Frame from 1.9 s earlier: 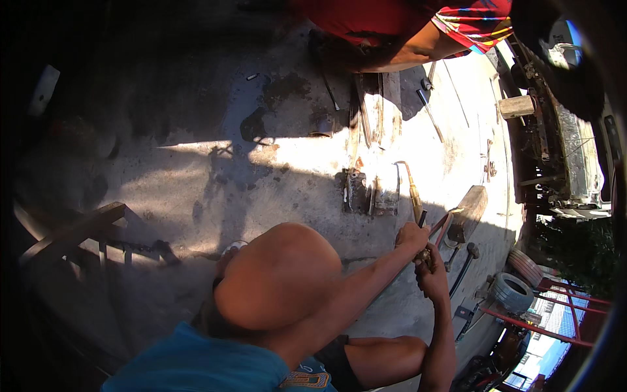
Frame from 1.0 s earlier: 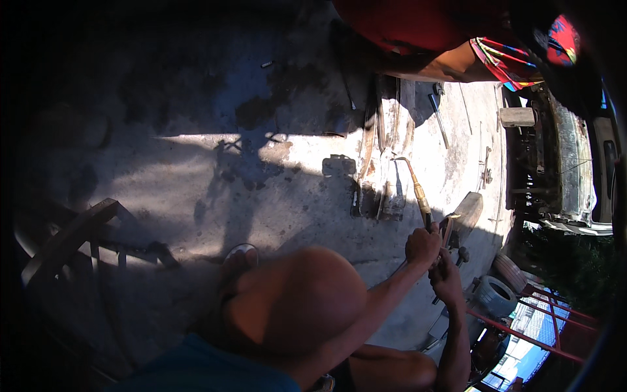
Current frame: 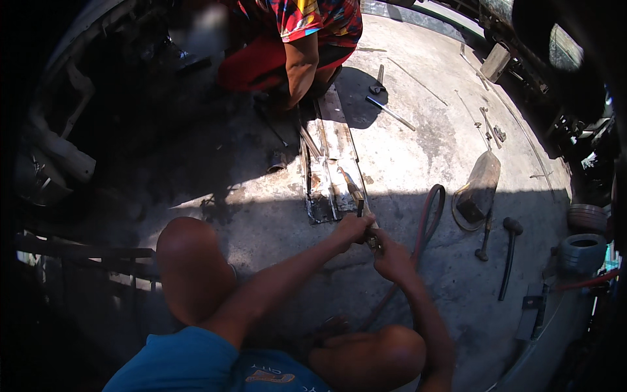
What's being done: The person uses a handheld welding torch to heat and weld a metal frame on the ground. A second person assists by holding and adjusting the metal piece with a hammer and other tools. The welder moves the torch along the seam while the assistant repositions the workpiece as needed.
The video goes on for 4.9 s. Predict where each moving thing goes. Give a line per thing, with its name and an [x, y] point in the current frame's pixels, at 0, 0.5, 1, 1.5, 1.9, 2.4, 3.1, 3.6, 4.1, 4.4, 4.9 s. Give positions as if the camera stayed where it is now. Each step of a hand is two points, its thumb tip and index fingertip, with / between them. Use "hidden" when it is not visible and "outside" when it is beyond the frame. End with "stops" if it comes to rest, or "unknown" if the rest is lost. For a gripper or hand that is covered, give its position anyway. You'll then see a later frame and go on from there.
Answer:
brass welding torch with hose: [357, 193] [356, 192] [359, 181] [360, 180] [359, 179] [356, 182] [368, 195] [365, 191] stops
small dark blue lighter: [360, 208] [358, 201] [366, 185] [368, 187] [362, 187] [360, 194] [388, 236] [381, 276] [374, 288] [372, 294] [371, 298]
left hand: [374, 215]/[370, 229] [370, 210]/[365, 223] [379, 195]/[371, 211] [380, 195]/[374, 211] [376, 194]/[370, 210] [372, 201]/[368, 215] [374, 240]/[367, 224] [374, 267]/[372, 236] [368, 275]/[367, 243] [365, 281]/[366, 248] [363, 284]/[364, 252]
right hand: [378, 253]/[373, 231] [369, 242]/[368, 221] [379, 230]/[375, 206] [378, 228]/[374, 207] [376, 227]/[372, 206] [373, 231]/[369, 210] [370, 231]/[374, 215] [366, 224]/[374, 216] stops

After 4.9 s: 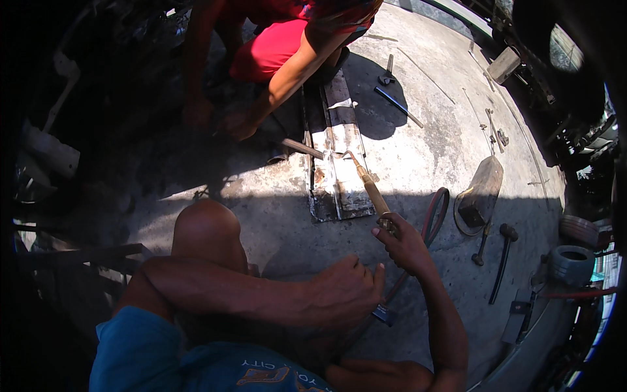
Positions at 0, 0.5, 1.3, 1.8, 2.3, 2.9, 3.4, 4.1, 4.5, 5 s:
left hand: [375, 300]/[378, 267] [375, 304]/[379, 272] [369, 303]/[377, 273] [362, 304]/[377, 275] [363, 304]/[377, 277] [363, 305]/[376, 277] [362, 304]/[377, 275] [361, 307]/[376, 277] stops

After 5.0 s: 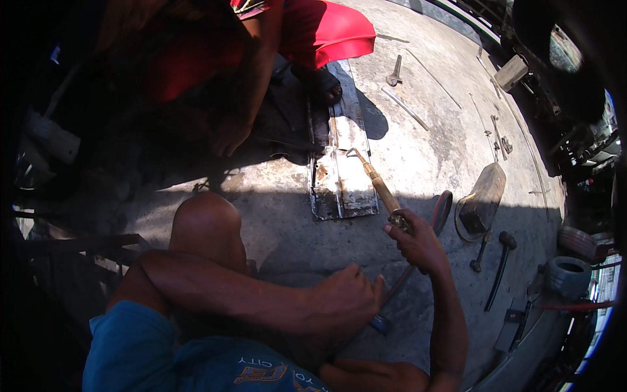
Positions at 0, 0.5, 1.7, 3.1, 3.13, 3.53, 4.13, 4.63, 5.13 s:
brass welding torch with hose: [383, 192] [383, 194] [371, 199] [352, 215] [352, 214] [343, 198] [334, 197] [329, 204] [331, 212]
ball-peen hammer with wooden handle: [481, 250] [481, 250] [480, 253] [419, 317] [420, 317] [440, 327] [454, 230] [422, 143] [382, 176]
small dark blue lighter: [380, 324] [347, 183] [358, 220] [337, 233] [337, 233] [330, 215] [321, 213] [314, 224] [316, 230]
left hand: [355, 311]/[372, 278] [360, 203]/[347, 215] [374, 226]/[365, 236] [350, 243]/[343, 250] [350, 242]/[344, 249] [343, 223]/[340, 229] [335, 222]/[333, 226] [328, 231]/[327, 235] [330, 236]/[328, 242]
right hand: [386, 228]/[393, 219] [381, 239]/[389, 218] [468, 269]/[475, 266] [422, 320]/[430, 315] [420, 322]/[428, 320] [428, 331]/[427, 333] [434, 249]/[433, 242] [408, 176]/[405, 179] [387, 188]/[388, 203]

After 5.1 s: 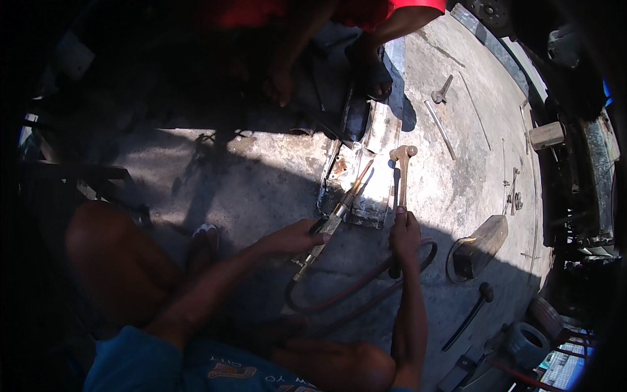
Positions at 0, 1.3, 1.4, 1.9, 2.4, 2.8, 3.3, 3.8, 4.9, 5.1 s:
brass welding torch with hose: [338, 212] [332, 206] [336, 206] [335, 198] [336, 206] [336, 208] [367, 217] [424, 229] [393, 212] [394, 212]
ball-peen hammer with wooden handle: [402, 193] [390, 192] [405, 191] [394, 190] [490, 191] [420, 194] [419, 225] [419, 215] stops
small dark blue lighter: [316, 225] [311, 218] [314, 219] [313, 214] [313, 219] [312, 224] [348, 232] [422, 245] [391, 196] [392, 197]
left hand: [329, 237]/[324, 241] [324, 232]/[321, 233] [325, 233]/[321, 235] [326, 227]/[326, 228] [327, 232]/[328, 232] [326, 235]/[322, 238] [358, 247]/[353, 246] [427, 259]/[409, 259] [404, 207]/[398, 223] [404, 206]/[398, 222]
right hand: [403, 208]/[397, 222] [394, 210]/[395, 222] [405, 210]/[403, 225] [398, 208]/[402, 212] [445, 197]/[437, 206] [412, 213]/[410, 223] [404, 238]/[418, 228] [387, 305]/[421, 273] [374, 243]/[391, 236] [373, 242]/[392, 235]

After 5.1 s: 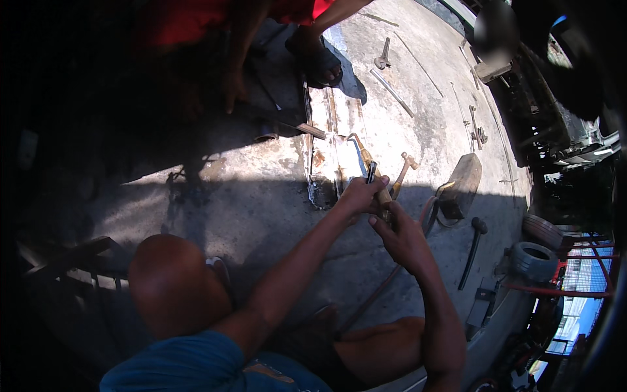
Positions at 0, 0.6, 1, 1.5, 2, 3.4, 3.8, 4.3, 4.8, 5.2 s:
brass welding torch with hose: [379, 186] [375, 178] [372, 173] [374, 174] [374, 174] [381, 188] [379, 187] stops

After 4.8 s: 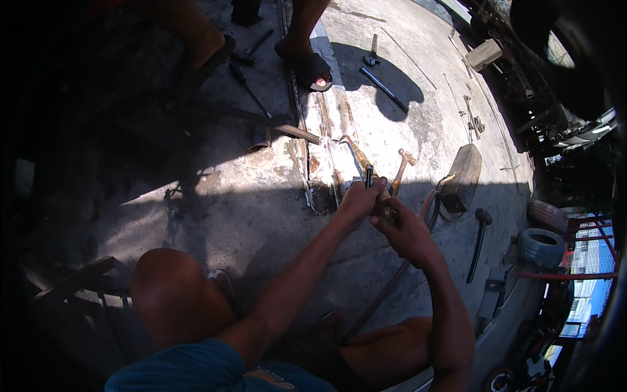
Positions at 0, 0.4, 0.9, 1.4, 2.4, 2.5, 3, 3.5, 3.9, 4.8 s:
small dark blue lighter: [368, 176] [369, 176] [373, 179] [372, 179] [373, 176] [374, 177] [371, 179] [373, 179] [377, 181] [383, 185]
left hand: [383, 181]/[381, 196] [383, 180]/[382, 199] [387, 183]/[386, 201] [386, 182]/[385, 200] [387, 180]/[387, 198] [387, 181]/[387, 198] [385, 185]/[384, 199] [385, 186]/[382, 201] [391, 186]/[387, 205] [399, 189]/[393, 211]
right hand: [375, 221]/[382, 207] [376, 221]/[383, 205] [380, 224]/[387, 207] [379, 224]/[386, 206] [380, 219]/[386, 205] [381, 220]/[386, 204] [378, 222]/[385, 200] [381, 222]/[386, 203] [385, 224]/[392, 204] [393, 231]/[398, 212]

